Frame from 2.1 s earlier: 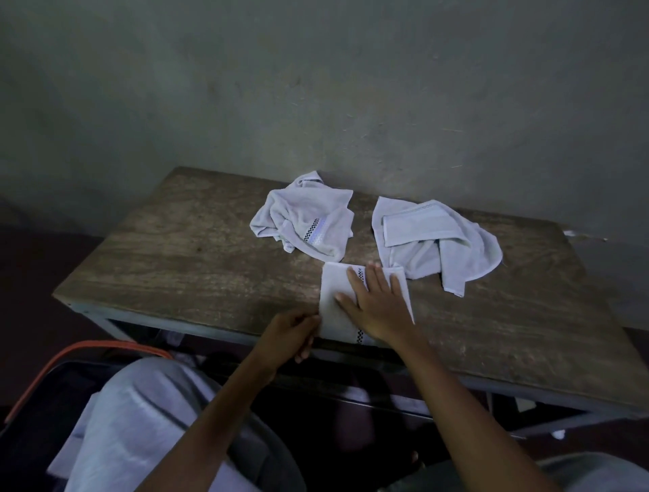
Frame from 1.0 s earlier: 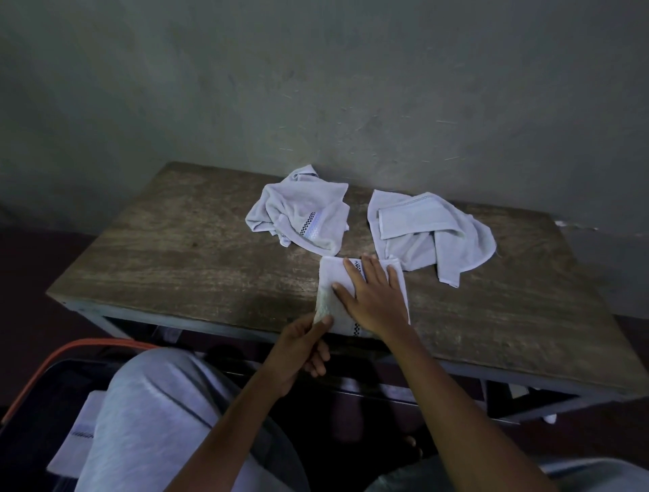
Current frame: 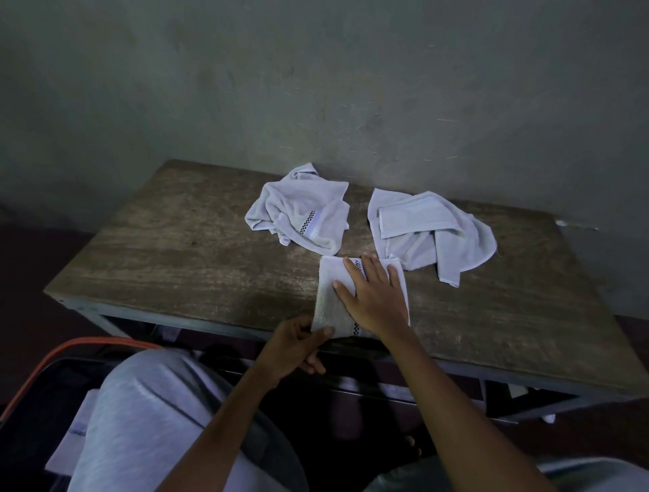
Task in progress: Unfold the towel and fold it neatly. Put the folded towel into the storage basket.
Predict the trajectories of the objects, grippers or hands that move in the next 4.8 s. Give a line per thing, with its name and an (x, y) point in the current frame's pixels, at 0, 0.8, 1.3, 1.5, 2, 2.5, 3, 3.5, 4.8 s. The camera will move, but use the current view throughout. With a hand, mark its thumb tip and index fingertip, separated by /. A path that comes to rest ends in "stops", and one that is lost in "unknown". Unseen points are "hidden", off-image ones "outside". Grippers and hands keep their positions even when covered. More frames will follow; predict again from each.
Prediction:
white towel with checkered stripe: (359, 297) (359, 296) (360, 297) (362, 296) (360, 297) (359, 298) (361, 299) (364, 301) outside
left hand: (332, 328)/(331, 333) (386, 288)/(376, 271) (387, 286)/(377, 261) (388, 285)/(378, 265) (386, 288)/(376, 271) (352, 293)/(343, 280) (335, 292)/(314, 261) (340, 286)/(322, 260) outside
right hand: (339, 283)/(349, 259) (393, 329)/(402, 325) (394, 330)/(397, 331) (384, 329)/(393, 330) (396, 325)/(400, 347) (377, 285)/(379, 265) (400, 291)/(415, 284) (388, 292)/(397, 294) (23, 347)/(16, 321)

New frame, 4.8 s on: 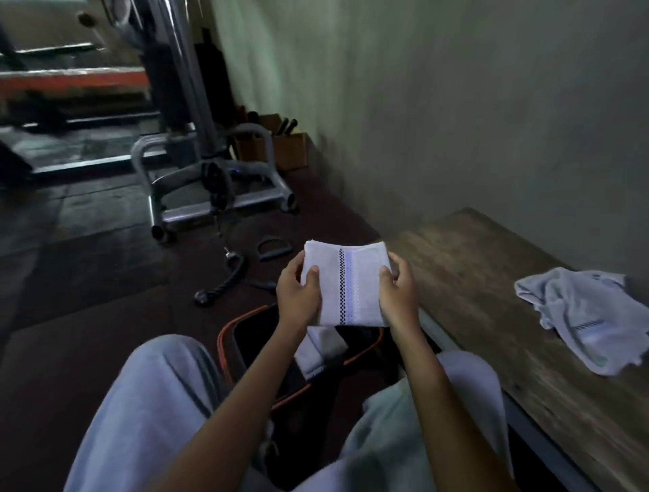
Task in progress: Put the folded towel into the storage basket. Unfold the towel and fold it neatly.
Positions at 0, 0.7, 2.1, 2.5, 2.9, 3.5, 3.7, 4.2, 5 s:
white towel with checkered stripe: (346, 284) (317, 329) (314, 335) (320, 325) stops
white towel with checkered stripe: (588, 317) (588, 317) (588, 317) (588, 317) (588, 317) (588, 317) (588, 317) (588, 317) (600, 305)
left hand: (314, 267)/(306, 253) (295, 331)/(292, 326) (309, 337)/(297, 329) (301, 294)/(295, 294) (337, 250)/(328, 246) (519, 320)/(506, 303) (583, 363)/(571, 340) (577, 359)/(578, 355) (619, 349)/(609, 351)
right hand: (385, 268)/(387, 254) (331, 311)/(330, 305) (317, 330)/(324, 316) (322, 299)/(324, 288) (363, 250)/(372, 246) (557, 336)/(570, 331) (634, 389)/(643, 384) (621, 379)/(620, 376) (647, 365)/(646, 367)

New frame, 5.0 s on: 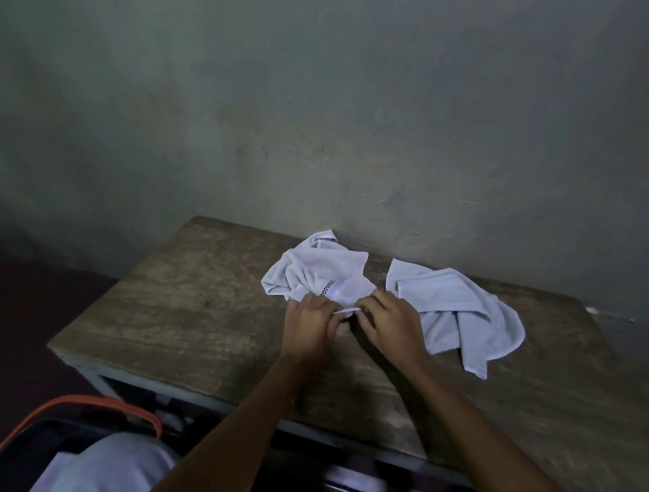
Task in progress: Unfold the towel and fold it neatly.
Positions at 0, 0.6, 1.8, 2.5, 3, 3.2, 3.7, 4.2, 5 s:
white towel with checkered stripe: (318, 274) (361, 212) (362, 141) (412, 149) (472, 163) (493, 171) (414, 238) (366, 240) (352, 327)
left hand: (342, 310)/(338, 314) (347, 55)/(348, 66) outside outside unknown
right hand: (361, 310)/(362, 311) (430, 104)/(415, 106) outside unknown

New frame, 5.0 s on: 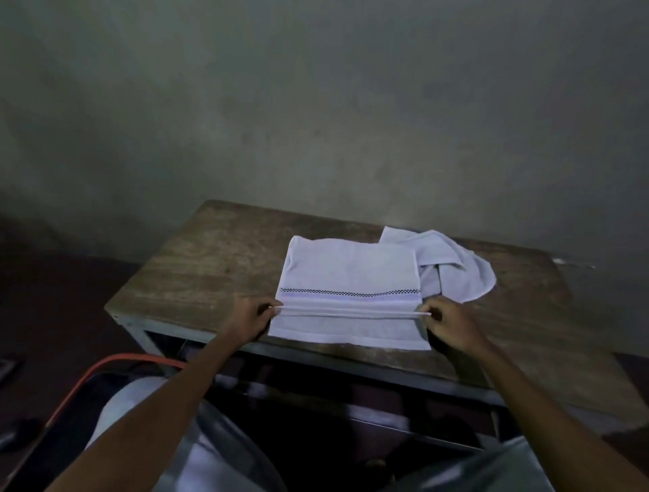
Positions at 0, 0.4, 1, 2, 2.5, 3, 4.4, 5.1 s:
white towel with checkered stripe: (350, 279) (351, 289) (349, 293) (351, 303) (393, 233) (393, 205) (368, 259) (353, 303)
left hand: (276, 310)/(278, 308) (276, 323)/(278, 320) (271, 337)/(276, 332) (262, 331)/(262, 330) (267, 121)/(269, 126) (254, 86)/(255, 93) (251, 173)/(251, 182) (285, 226)/(285, 232)
right hand: (427, 320)/(421, 320) (426, 336)/(418, 333) (428, 347)/(422, 340) (442, 346)/(437, 342) (553, 117)/(547, 115) (570, 103)/(565, 106) (511, 198)/(501, 205) (429, 235)/(426, 238)

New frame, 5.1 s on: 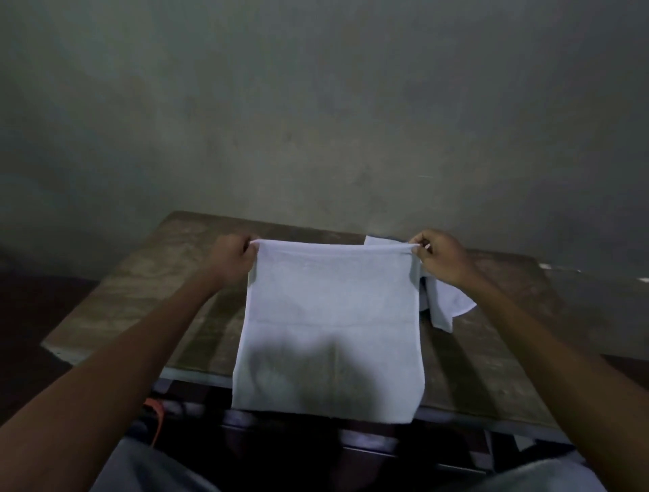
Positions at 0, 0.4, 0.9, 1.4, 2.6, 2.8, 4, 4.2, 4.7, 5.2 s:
white towel with checkered stripe: (333, 327) (330, 353) (330, 351) (327, 355) (330, 354) (330, 354) (330, 351) (331, 319) (328, 307) (329, 319)
left hand: (254, 241)/(256, 248) (252, 310)/(256, 310) (337, 368)/(344, 352) (392, 382)/(399, 361) (396, 381)/(402, 356) (397, 381)/(403, 353) (256, 301)/(258, 300) (246, 233)/(246, 233) (255, 265)/(253, 264) (247, 337)/(249, 335)
right hand: (414, 247)/(411, 250) (408, 317)/(402, 314) (430, 372)/(425, 367) (420, 386)/(414, 384) (432, 377)/(420, 393) (436, 384)/(429, 386) (406, 306)/(404, 299) (423, 236)/(421, 235) (410, 263)/(406, 263) (410, 345)/(407, 345)

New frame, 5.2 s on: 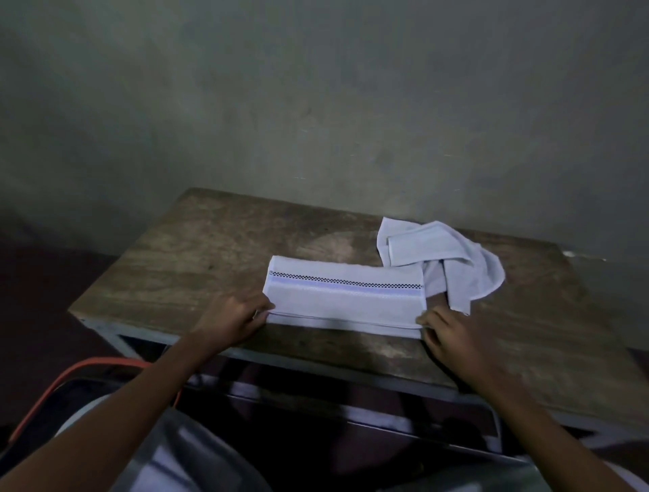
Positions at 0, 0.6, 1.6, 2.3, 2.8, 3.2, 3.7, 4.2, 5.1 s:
white towel with checkered stripe: (346, 297) (344, 301) (370, 255) outside (394, 200) (351, 335) (347, 325) stops
left hand: (265, 312)/(267, 310) (263, 321)/(267, 316) (245, 197)/(256, 191) outside (241, 134)/(251, 134) (256, 299)/(263, 298) (274, 280)/(278, 283) (325, 318)/(317, 298) (447, 378)/(435, 363)
right hand: (427, 326)/(423, 325) (424, 336)/(423, 334) (503, 220)/(500, 223) outside (578, 167)/(572, 168) (449, 315)/(446, 312) (423, 296)/(425, 298) (355, 321)/(360, 301) (417, 300)/(411, 294)

